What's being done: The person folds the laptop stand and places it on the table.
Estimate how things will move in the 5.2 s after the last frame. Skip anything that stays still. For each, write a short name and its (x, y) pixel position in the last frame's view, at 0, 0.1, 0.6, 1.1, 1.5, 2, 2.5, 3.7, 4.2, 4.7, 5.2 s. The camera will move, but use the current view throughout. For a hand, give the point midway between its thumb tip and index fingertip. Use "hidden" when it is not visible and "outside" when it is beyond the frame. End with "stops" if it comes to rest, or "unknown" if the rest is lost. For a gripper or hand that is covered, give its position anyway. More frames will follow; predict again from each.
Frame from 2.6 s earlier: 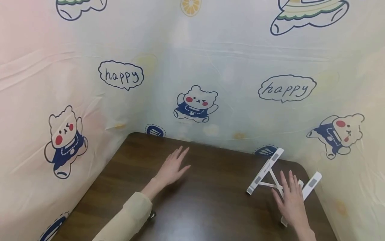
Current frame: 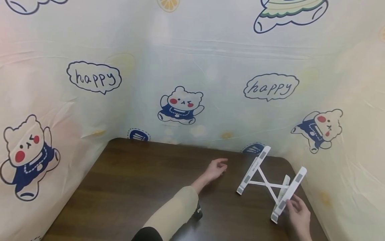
white folding laptop stand: (268, 184) (268, 184) (268, 184) (268, 184) (267, 184) (269, 183) (268, 183) (257, 184) (247, 184) (234, 182) (220, 180)
left hand: (222, 164) (223, 164) (230, 166) (234, 169) (238, 171) (242, 174) (242, 175) (232, 179) (222, 181) (208, 180) (194, 180)
right hand: (286, 198) (286, 198) (285, 197) (285, 198) (284, 197) (285, 197) (283, 196) (273, 194) (262, 192) (248, 187) (235, 184)

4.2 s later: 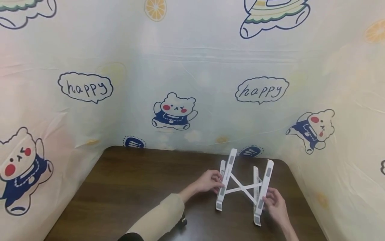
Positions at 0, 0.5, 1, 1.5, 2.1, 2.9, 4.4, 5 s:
white folding laptop stand: (242, 188) (229, 186) (216, 184) (205, 184) (198, 184) stops
left hand: (218, 185) (203, 185) (190, 186) (178, 186) (172, 187) (171, 187) (174, 187) (175, 187)
right hand: (259, 195) (245, 191) (231, 188) (220, 186) (214, 186) stops

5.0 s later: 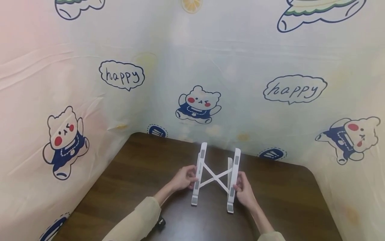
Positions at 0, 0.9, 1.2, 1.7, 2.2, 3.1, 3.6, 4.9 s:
left hand: (193, 178) (194, 179) (194, 179) (194, 179) (195, 178) (197, 177) (198, 177) (204, 179)
right hand: (229, 181) (228, 182) (227, 182) (226, 181) (225, 181) (223, 180) (218, 179) (213, 178)

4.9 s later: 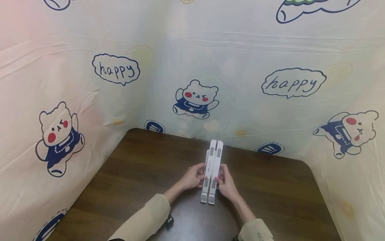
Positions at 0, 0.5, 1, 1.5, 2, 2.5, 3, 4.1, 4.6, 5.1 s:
left hand: (202, 175) (202, 175) (202, 174) (202, 175) (202, 173) (201, 174) (199, 180) stops
right hand: (211, 173) (209, 173) (208, 174) (208, 175) (208, 173) (210, 173) (221, 156) (215, 149) stops

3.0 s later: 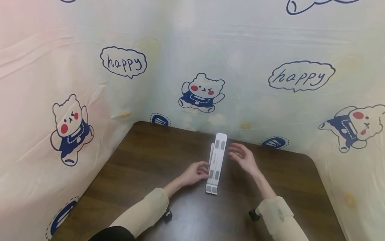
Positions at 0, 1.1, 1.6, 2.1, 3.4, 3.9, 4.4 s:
right hand: (226, 149) (220, 142) (220, 143) (221, 144) (226, 149) stops

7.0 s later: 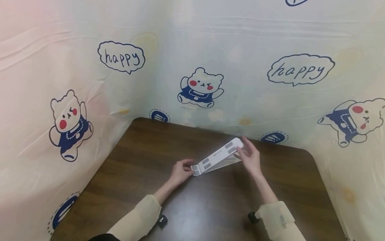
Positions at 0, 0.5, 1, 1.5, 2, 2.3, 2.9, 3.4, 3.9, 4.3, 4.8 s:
right hand: (235, 143) (233, 141) (232, 142) (233, 144) (233, 145) (233, 147) (232, 148) (233, 149) (234, 156) (237, 162) (235, 166)

